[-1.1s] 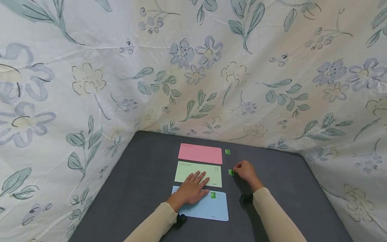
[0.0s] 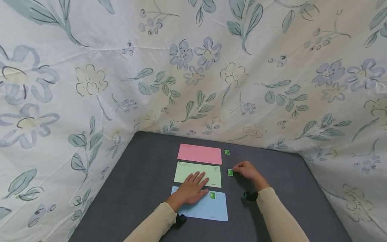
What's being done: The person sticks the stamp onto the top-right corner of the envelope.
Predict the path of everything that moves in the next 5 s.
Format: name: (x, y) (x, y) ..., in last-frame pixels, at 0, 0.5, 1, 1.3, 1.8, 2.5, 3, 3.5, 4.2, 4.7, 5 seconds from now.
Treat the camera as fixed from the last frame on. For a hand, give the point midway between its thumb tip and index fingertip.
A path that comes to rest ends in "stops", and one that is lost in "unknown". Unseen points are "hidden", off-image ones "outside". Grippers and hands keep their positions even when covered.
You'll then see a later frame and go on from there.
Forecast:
small green postage stamp: (230, 173) (230, 171) (232, 170) (230, 170) (229, 170) (227, 168) (226, 167) (224, 167) (220, 166) stops
right hand: (235, 171) (236, 170) (236, 168) (235, 168) (233, 167) (232, 166) (231, 165) (229, 165) (226, 164) (223, 164) (222, 164)

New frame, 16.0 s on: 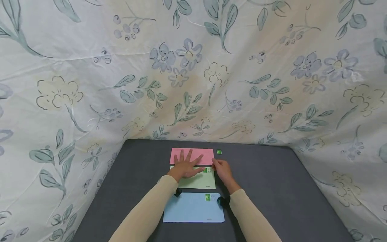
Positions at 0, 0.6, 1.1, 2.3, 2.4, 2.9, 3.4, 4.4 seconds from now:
right hand: (214, 164) (213, 166) (213, 166) (213, 167) (213, 166) (213, 164) (215, 162) (220, 156)

